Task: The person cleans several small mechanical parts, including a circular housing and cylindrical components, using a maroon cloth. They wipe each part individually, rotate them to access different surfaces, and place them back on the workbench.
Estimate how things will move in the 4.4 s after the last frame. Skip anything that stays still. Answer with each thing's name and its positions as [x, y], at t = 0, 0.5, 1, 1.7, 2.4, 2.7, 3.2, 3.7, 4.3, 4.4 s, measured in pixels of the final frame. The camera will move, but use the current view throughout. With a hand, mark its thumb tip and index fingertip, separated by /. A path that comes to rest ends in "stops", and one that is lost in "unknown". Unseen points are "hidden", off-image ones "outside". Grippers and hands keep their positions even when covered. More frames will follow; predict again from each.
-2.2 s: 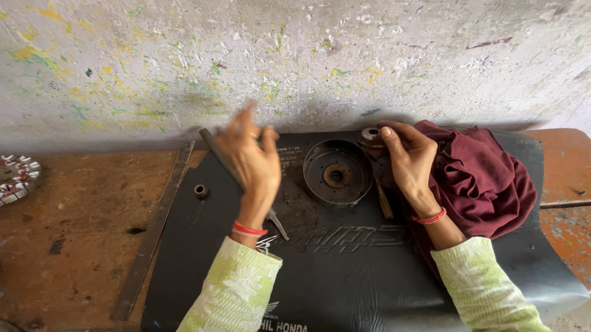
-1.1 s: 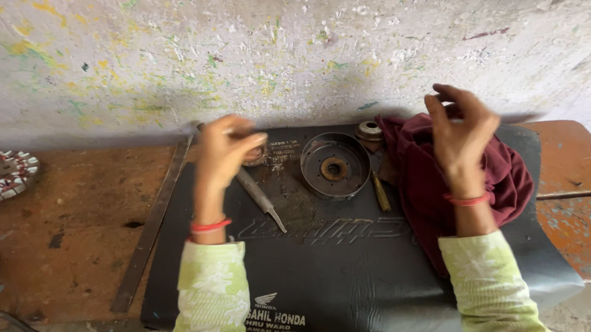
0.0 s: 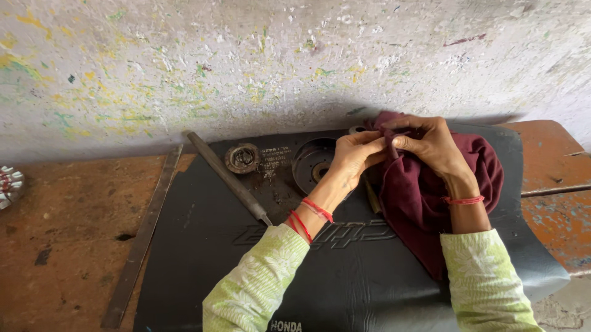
small cylindrical metal bushing: [372, 143] [383, 149] [351, 132] [300, 112] [282, 108] [312, 117] [327, 129] [333, 135] [326, 137] [325, 137]
maroon cloth: [434, 184] [433, 185] [421, 186] [438, 174] stops
flanged silver metal hub: [356, 132] [356, 132] [359, 124] [361, 117] [281, 235] stops
left hand: [384, 140]/[386, 135] [375, 150]/[380, 141] [344, 134]/[348, 128] [293, 111]/[298, 107] [276, 106]/[284, 106] [301, 111]/[314, 116] [319, 124]/[320, 121] [319, 128]/[322, 123] [320, 131]/[317, 129] [319, 130]/[316, 130]
right hand: [396, 141]/[394, 127] [398, 132]/[397, 127] [403, 159]/[401, 154] [350, 134]/[353, 110] [323, 145]/[321, 144] [341, 124]/[341, 119] [320, 145]/[325, 117] [329, 145]/[332, 127] [325, 148]/[327, 129] [324, 149]/[326, 129]

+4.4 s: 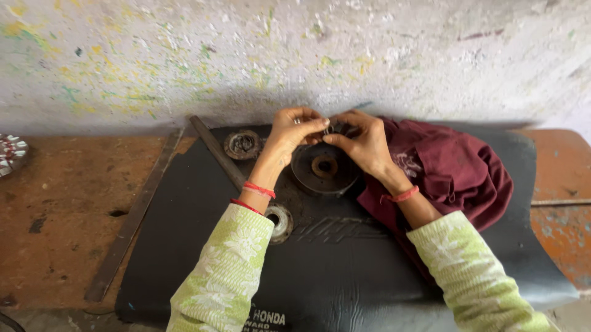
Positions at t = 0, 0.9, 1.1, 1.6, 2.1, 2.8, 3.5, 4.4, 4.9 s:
small cylindrical metal bushing: [330, 127] [325, 162] [323, 161] [323, 159] [323, 160] [323, 162] [326, 162] [322, 162] [322, 160]
left hand: [325, 120]/[322, 121] [309, 150]/[308, 143] [307, 144]/[309, 140] [306, 145]/[308, 140] [306, 144]/[309, 140] [308, 144]/[308, 139] [327, 163]/[316, 128] [316, 162]/[307, 135] [297, 123]/[299, 100]
right hand: [327, 139]/[331, 119] [329, 171]/[321, 155] [328, 173]/[321, 156] [327, 167]/[323, 158] [325, 170]/[322, 162] [333, 143]/[328, 133] [344, 135]/[343, 126] [330, 174]/[324, 159] [343, 139]/[341, 129]

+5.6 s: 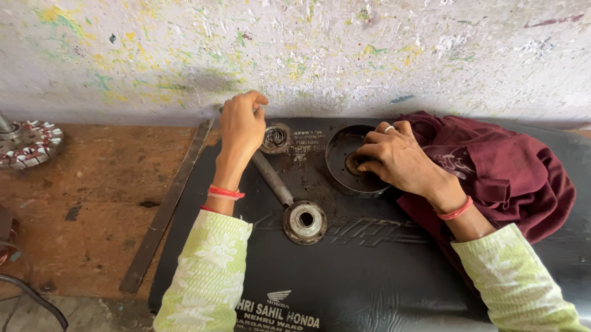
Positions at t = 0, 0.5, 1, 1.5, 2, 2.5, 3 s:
maroon cloth: [497, 175] [497, 175] [497, 175] [517, 205] [568, 207] [510, 197] [512, 190]
metal coil spring: [274, 137] [278, 135] [279, 119] [431, 121] hidden hidden hidden
left hand: [264, 109]/[268, 102] [278, 137]/[277, 117] [280, 114]/[267, 102] [418, 110]/[419, 106] [440, 107]/[438, 101] [452, 142]/[437, 130] [444, 155]/[437, 138]
right hand: [363, 169]/[358, 156] [363, 167]/[360, 157] [445, 113]/[453, 107] [499, 103]/[503, 98] [441, 119]/[449, 99] [528, 105]/[494, 120] [486, 95]/[467, 95]

